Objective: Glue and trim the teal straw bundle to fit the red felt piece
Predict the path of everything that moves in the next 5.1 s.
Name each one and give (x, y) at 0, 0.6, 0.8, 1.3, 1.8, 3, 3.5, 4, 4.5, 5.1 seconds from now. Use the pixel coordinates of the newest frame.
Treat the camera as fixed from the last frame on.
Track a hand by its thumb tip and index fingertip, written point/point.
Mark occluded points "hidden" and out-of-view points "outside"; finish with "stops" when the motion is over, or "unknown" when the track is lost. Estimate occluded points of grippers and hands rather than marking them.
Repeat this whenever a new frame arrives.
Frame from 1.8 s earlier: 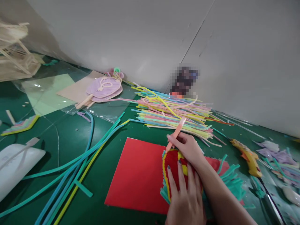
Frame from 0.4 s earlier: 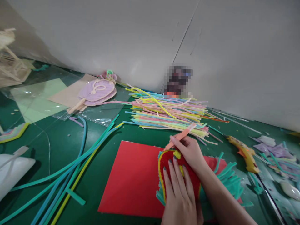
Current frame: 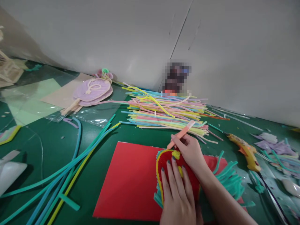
orange marker pen: (181, 134) (181, 134) (187, 134) (182, 135) (175, 136) (188, 135) (189, 135) (165, 133) (160, 137) (165, 133)
right hand: (170, 135)/(173, 145) (171, 134)/(174, 145) (176, 133)/(178, 143) (172, 134)/(171, 142) (166, 136)/(170, 147) (178, 135)/(180, 144) (179, 134)/(180, 143) (158, 132)/(159, 143) (154, 138)/(161, 149) (159, 133)/(164, 144)

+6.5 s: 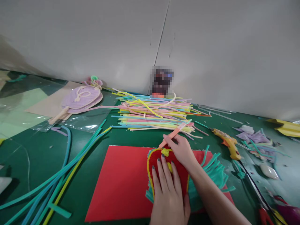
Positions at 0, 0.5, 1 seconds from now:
orange marker pen: (172, 134) (176, 135) (179, 135)
right hand: (164, 135)/(167, 145) (167, 135)/(168, 145) (170, 135)/(170, 145)

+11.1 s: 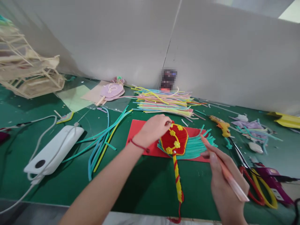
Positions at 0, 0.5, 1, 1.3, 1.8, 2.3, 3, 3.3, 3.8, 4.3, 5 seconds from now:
orange marker pen: (224, 169) (171, 165) (163, 160) (162, 160) (160, 160) (162, 166) (163, 166) (162, 166) (162, 168) (160, 160) (160, 161)
left hand: (170, 126)/(172, 126) (168, 140)/(169, 136) (170, 141)/(169, 136) (170, 141)/(168, 136) (169, 140)/(168, 136) (167, 142)/(169, 135) (166, 141)/(169, 135) (166, 141)/(169, 135) (166, 142)/(169, 135) (166, 142)/(169, 136) (169, 142)/(169, 136)
right hand: (210, 155)/(206, 146) (166, 157)/(162, 158) (161, 153)/(156, 151) (161, 155)/(156, 153) (160, 155)/(156, 152) (161, 156)/(158, 158) (161, 157)/(158, 158) (161, 157)/(157, 159) (161, 160)/(157, 161) (159, 154)/(156, 154) (159, 154)/(157, 154)

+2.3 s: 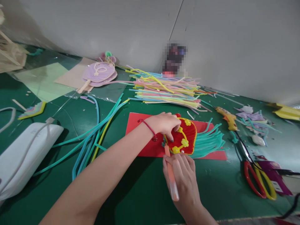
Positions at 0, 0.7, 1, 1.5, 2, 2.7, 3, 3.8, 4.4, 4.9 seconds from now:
orange marker pen: (171, 173) (171, 172) (170, 173) (171, 175) (167, 164) (168, 166) (170, 175) (174, 181) (173, 182) (173, 184)
right hand: (168, 160)/(164, 162) (168, 161)/(164, 162) (168, 161)/(163, 162) (169, 165)/(164, 165) (165, 156)/(161, 156) (166, 156)/(163, 156) (167, 164)/(164, 164) (172, 171)/(167, 169) (173, 175)/(165, 169) (174, 175)/(166, 172)

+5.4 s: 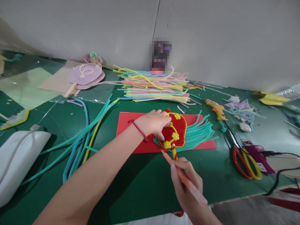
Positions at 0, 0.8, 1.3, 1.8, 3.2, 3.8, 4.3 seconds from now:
orange marker pen: (184, 178) (173, 171) (176, 175) (173, 171) (179, 174) (193, 175) (189, 166)
right hand: (172, 166)/(170, 170) (166, 160)/(163, 165) (168, 161)/(165, 166) (166, 160)/(163, 164) (169, 158)/(169, 165) (178, 157)/(180, 166) (176, 154)/(181, 164)

